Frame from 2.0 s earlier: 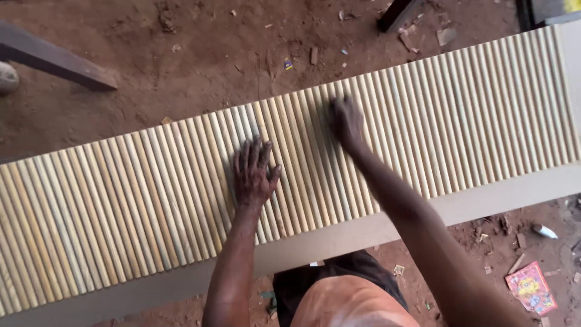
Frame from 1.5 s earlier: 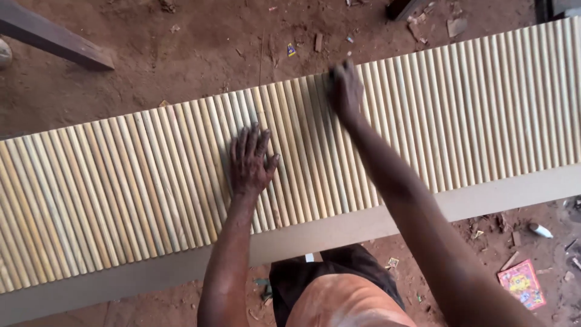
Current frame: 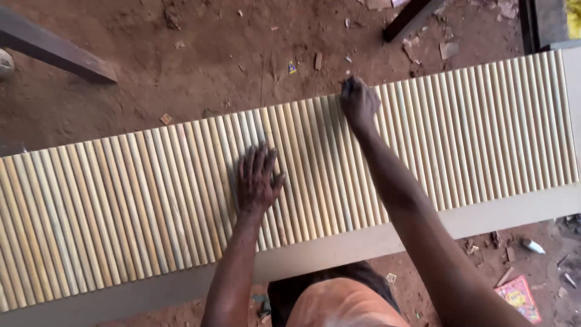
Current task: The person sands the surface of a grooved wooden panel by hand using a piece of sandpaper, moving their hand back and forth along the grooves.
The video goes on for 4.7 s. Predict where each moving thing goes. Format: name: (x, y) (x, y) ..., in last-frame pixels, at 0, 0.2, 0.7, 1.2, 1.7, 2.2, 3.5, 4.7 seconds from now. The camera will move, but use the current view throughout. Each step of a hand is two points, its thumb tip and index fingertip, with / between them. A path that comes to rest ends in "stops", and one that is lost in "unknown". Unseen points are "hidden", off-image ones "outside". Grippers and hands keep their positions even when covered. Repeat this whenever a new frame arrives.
small dark piece of sandpaper: (349, 85) (350, 102) (345, 89) (348, 122) (353, 152) (367, 195) (382, 206) (377, 189)
right hand: (346, 80)/(349, 85) (346, 99)/(349, 102) (345, 89)/(349, 92) (346, 125)/(347, 120) (351, 162)/(354, 165) (364, 192)/(365, 190) (380, 202)/(381, 200) (370, 182)/(378, 178)

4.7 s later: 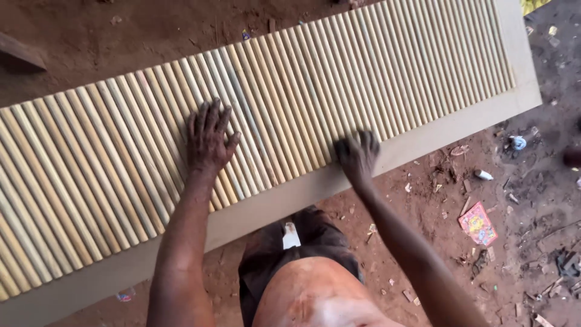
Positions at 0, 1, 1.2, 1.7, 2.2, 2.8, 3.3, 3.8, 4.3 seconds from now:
small dark piece of sandpaper: (343, 147) (329, 129) (344, 163) (344, 146) (325, 90) (324, 100) (318, 83) (309, 51) (311, 45)
left hand: (238, 132)/(227, 105) (236, 139)/(228, 111) (237, 140)/(228, 111) (238, 135)/(229, 109) (240, 139)/(232, 114) (238, 143)/(229, 116) (238, 146)/(228, 118) (238, 148)/(229, 120) (239, 142)/(228, 115)
right hand: (336, 140)/(343, 137) (328, 134)/(337, 124) (336, 158)/(352, 139) (337, 146)/(351, 135) (323, 93)/(333, 86) (318, 93)/(328, 85) (311, 80)/(320, 70) (304, 48)/(310, 43) (308, 48)/(324, 44)

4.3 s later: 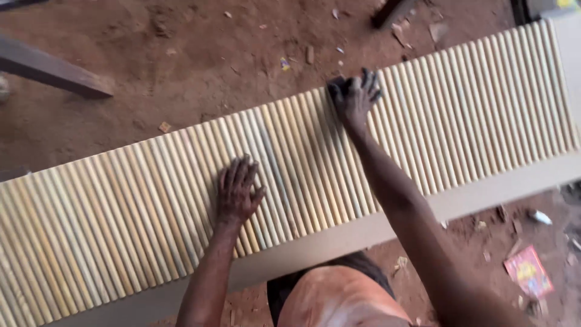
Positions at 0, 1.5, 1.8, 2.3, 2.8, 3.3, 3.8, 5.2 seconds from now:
small dark piece of sandpaper: (338, 86) (363, 180) (361, 181) (346, 181) (333, 122) (328, 93) (335, 114) (348, 172)
left hand: (264, 187)/(255, 163) (266, 186)/(256, 161) (266, 179)/(255, 154) (268, 177)/(253, 153) (268, 178)/(255, 154) (267, 177)/(255, 153) (269, 176)/(256, 152) (269, 170)/(256, 146)
right hand: (334, 90)/(350, 83) (357, 174)/(374, 166) (356, 178)/(361, 170) (345, 182)/(353, 169) (330, 128)/(334, 122) (325, 105)/(324, 95) (331, 121)/(332, 112) (344, 176)/(349, 166)

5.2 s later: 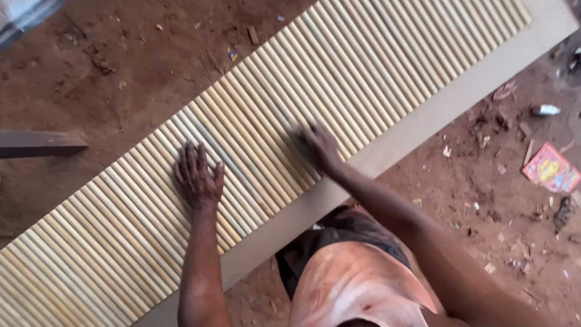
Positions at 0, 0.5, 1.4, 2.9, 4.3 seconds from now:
small dark piece of sandpaper: (300, 134) (319, 151) (309, 121) (277, 95) (286, 125)
left hand: (221, 162)/(200, 144) (222, 159)/(201, 141) (225, 156)/(204, 138) (220, 168)/(199, 150) (210, 159)/(187, 142)
right hand: (298, 139)/(298, 129) (318, 154)/(319, 146) (305, 125)/(313, 119) (276, 100)/(285, 100) (281, 121)/(285, 118)

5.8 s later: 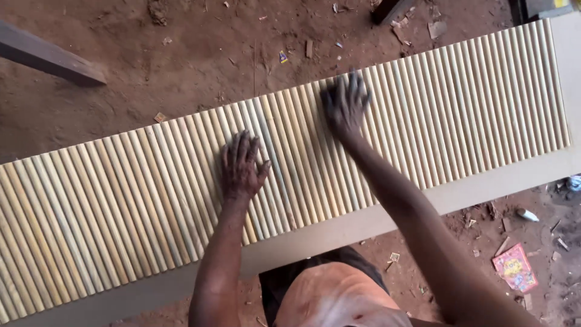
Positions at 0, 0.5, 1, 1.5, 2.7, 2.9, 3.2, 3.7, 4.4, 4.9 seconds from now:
small dark piece of sandpaper: (330, 94) (338, 127) (340, 155) (340, 156) (320, 82) (330, 113) (319, 77) (327, 117) (342, 175) (337, 164)
right hand: (326, 96)/(342, 77) (332, 133)/(345, 112) (335, 156)/(346, 135) (333, 151)/(346, 130) (315, 80)/(331, 58) (324, 113)/(344, 93) (316, 79)/(334, 58) (321, 114)/(334, 90) (337, 175)/(346, 155) (333, 161)/(344, 139)

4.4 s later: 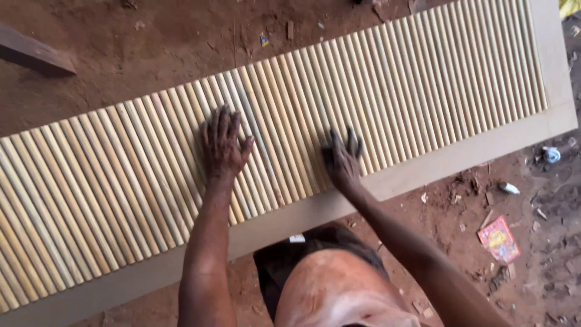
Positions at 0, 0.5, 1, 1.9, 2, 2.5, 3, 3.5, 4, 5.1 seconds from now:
small dark piece of sandpaper: (330, 153) (325, 142) (319, 118) (328, 125) (314, 76) (312, 55) (345, 178) (343, 168) (360, 179) (332, 136)
left hand: (251, 138)/(236, 113) (250, 138)/(236, 112) (249, 137)/(234, 112) (251, 138)/(234, 111) (252, 138)/(235, 110) (253, 139)/(240, 112) (252, 144)/(235, 123) (241, 157)/(225, 135) (228, 152)/(205, 134) (220, 150)/(199, 128)
right hand: (325, 152)/(334, 131) (321, 138)/(332, 115) (313, 120)/(326, 97) (320, 121)/(335, 99) (309, 76)/(323, 56) (308, 52)/(320, 31) (339, 176)/(348, 168) (355, 185)/(346, 170) (354, 204)/(354, 183) (323, 144)/(322, 133)

